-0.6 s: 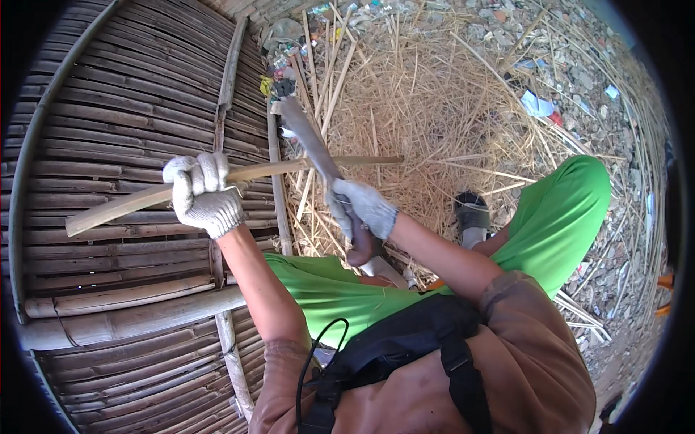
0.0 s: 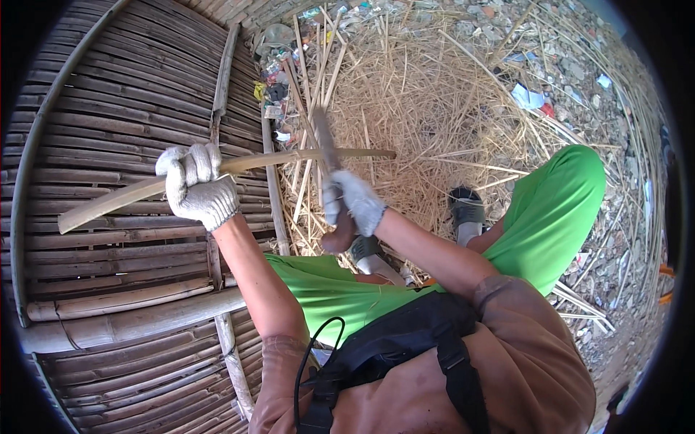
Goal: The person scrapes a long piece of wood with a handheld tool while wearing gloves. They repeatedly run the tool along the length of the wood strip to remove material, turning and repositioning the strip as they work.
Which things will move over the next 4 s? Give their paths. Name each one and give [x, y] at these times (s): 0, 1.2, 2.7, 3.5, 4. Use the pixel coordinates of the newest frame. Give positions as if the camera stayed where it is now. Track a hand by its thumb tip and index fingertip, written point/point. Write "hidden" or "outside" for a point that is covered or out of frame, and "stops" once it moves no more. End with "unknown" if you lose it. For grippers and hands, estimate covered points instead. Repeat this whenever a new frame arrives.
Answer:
long shaved bamboo strip: [233, 165] [212, 137] [217, 139] [240, 139] [235, 163]
machete with curved wooden handle: [331, 168] [303, 140] [284, 136] [411, 181] [409, 182]
left hand: [172, 164]/[175, 159] [185, 118]/[185, 110] [191, 121]/[190, 117] [181, 135]/[184, 134] [263, 142]/[265, 141]
right hand: [328, 176]/[324, 191] [302, 150]/[313, 162] [304, 161]/[315, 157] [400, 187]/[407, 191] [404, 189]/[416, 194]

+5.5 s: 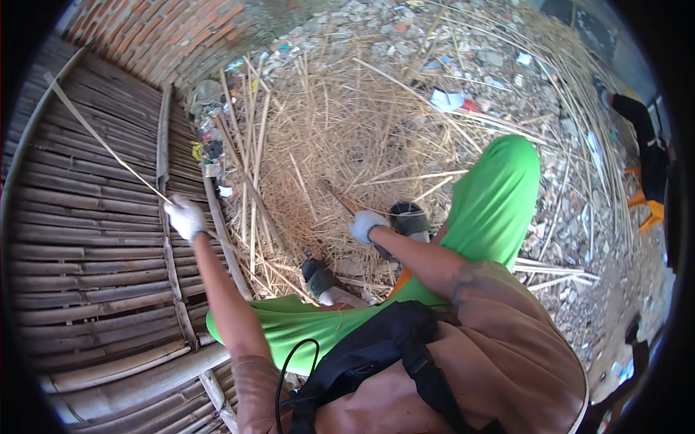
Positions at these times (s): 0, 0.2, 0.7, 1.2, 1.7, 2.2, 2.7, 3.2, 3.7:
long shaved bamboo strip: [128, 168] [174, 159] hidden hidden hidden hidden hidden hidden hidden
machete with curved wooden handle: [354, 213] [343, 213] [327, 206] [352, 226] stops
long pale bamboo strip: hidden hidden hidden hidden [531, 268] [531, 268] [539, 276] [601, 232] [441, 68]
left hand: [173, 196]/[165, 202] [206, 200]/[183, 200] [287, 237]/[275, 224] [288, 246]/[280, 236] [294, 250]/[288, 241] [295, 250]/[289, 240] [299, 247]/[293, 237] [299, 236]/[293, 227] [269, 179]/[260, 156]
right hand: [347, 227]/[352, 226] [345, 226]/[353, 227] [327, 211]/[333, 207] [538, 166]/[536, 171] [519, 268]/[519, 274] [520, 258]/[513, 254] [526, 270]/[525, 274] [622, 216]/[622, 220] [347, 5]/outside

